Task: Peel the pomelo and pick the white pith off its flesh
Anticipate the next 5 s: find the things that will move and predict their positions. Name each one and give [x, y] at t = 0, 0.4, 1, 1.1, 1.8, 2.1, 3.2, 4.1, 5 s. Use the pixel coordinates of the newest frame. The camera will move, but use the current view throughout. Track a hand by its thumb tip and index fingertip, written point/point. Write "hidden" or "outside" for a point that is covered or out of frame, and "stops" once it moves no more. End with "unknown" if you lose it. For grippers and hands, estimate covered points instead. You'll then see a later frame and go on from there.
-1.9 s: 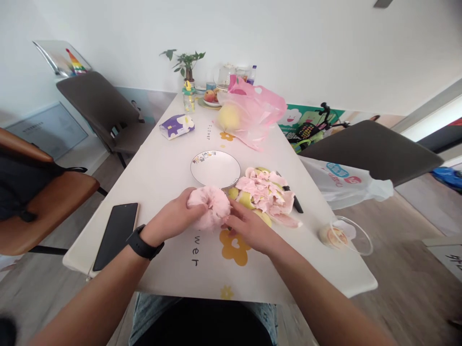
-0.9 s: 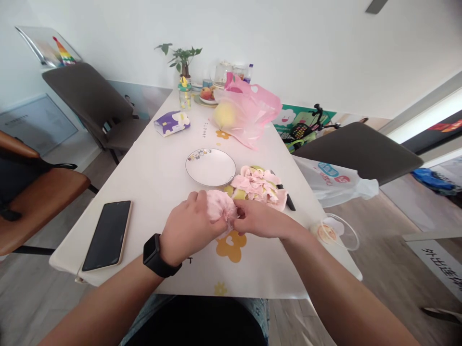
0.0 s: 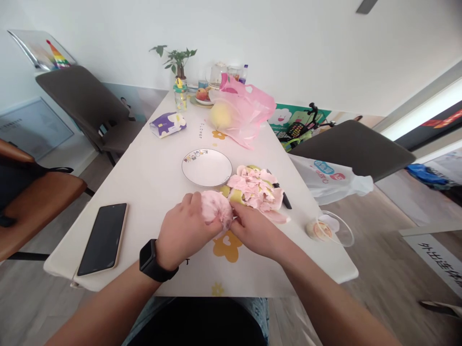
peeled pink pomelo: [213, 211] [213, 211] [209, 211] [209, 211] [210, 211] [207, 210] [197, 206] [202, 207] [201, 208]
left hand: [215, 216]/[202, 206] [212, 217]/[201, 207] [203, 213]/[195, 206] [203, 215]/[196, 207] [204, 217]/[197, 206] [201, 213]/[194, 206] [191, 197]/[188, 195] [196, 202]/[194, 198] [195, 203]/[193, 197]
right hand: [232, 222]/[230, 222] [229, 222]/[222, 216] [223, 219]/[221, 219] [224, 223]/[222, 220] [226, 226]/[227, 219] [225, 224]/[225, 218] [238, 216]/[237, 219] [217, 210]/[225, 206] [219, 207]/[222, 202]

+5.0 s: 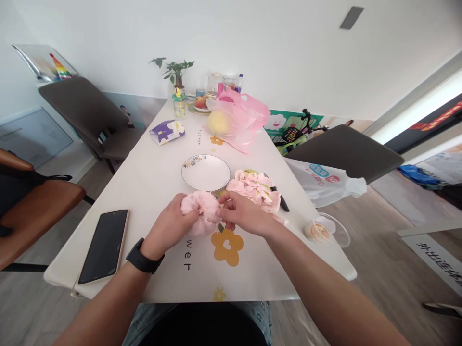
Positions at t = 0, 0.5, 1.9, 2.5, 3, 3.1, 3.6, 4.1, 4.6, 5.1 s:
right hand: [218, 211]/[221, 206] [222, 215]/[222, 207] [222, 221]/[220, 210] [222, 221]/[220, 210] [227, 220]/[227, 214] [233, 214]/[231, 212] [224, 211]/[227, 208] [223, 216]/[224, 210] [225, 216]/[225, 212] [227, 222]/[226, 215]

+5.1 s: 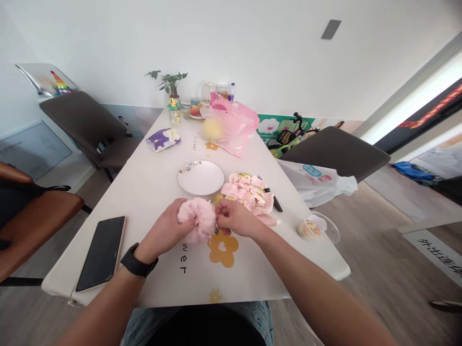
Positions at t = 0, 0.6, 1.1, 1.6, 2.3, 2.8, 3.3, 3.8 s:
left hand: [193, 217]/[193, 205] [184, 214]/[185, 203] [189, 218]/[192, 202] [185, 213]/[190, 196] [186, 213]/[192, 196] [187, 214]/[194, 195] [185, 213]/[190, 195] [184, 213]/[188, 195]
right hand: [220, 223]/[219, 217] [207, 214]/[212, 214] [215, 223]/[217, 219] [241, 203]/[238, 203] [208, 220]/[212, 212] [211, 220]/[212, 214] [208, 220]/[210, 209] [217, 217]/[216, 204]

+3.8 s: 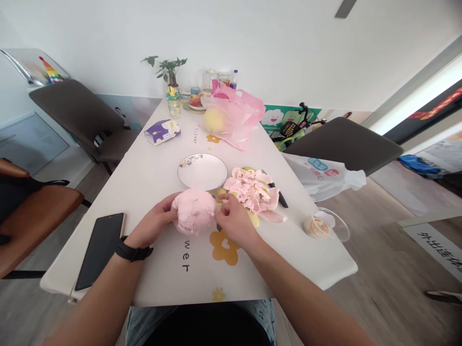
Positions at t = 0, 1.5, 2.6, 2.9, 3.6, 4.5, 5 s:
left hand: [186, 211]/[189, 191] [186, 209]/[190, 191] [188, 209]/[191, 192] [188, 208]/[192, 194] [185, 204]/[189, 194] [183, 201]/[188, 193] [186, 200]/[195, 202]
right hand: [220, 214]/[219, 201] [239, 208]/[232, 211] [209, 233]/[211, 239] [231, 231]/[231, 238] [214, 210]/[220, 220] [238, 211]/[239, 214] [231, 201]/[229, 202]

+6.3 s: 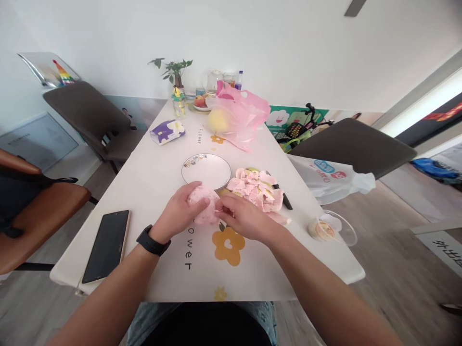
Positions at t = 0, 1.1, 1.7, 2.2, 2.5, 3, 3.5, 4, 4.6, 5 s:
right hand: [219, 211]/[223, 215] [220, 213]/[218, 211] [233, 222]/[229, 226] [249, 214]/[249, 221] [255, 199]/[249, 186] [218, 218]/[216, 213] [219, 219]/[220, 221] [219, 218]/[220, 220] [248, 196]/[244, 192] [255, 193]/[249, 182]

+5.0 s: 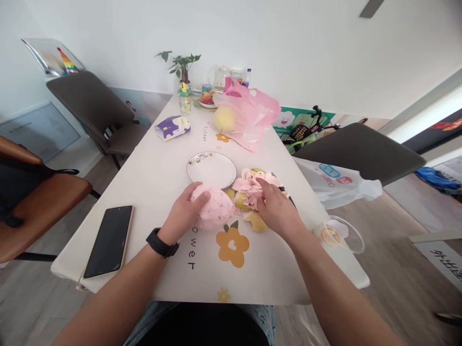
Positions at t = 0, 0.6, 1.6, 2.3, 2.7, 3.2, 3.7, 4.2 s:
left hand: [207, 191]/[204, 184] [206, 193]/[203, 184] [210, 195]/[206, 186] [208, 194]/[207, 186] [208, 194]/[207, 185] [207, 197]/[201, 185] [219, 224]/[213, 187] [214, 223]/[206, 187]
right hand: [261, 195]/[255, 183] [233, 205]/[233, 202] [234, 210]/[234, 209] [231, 213]/[235, 209] [233, 215]/[235, 211] [231, 217]/[235, 215] [231, 217]/[233, 216] [250, 199]/[246, 197]

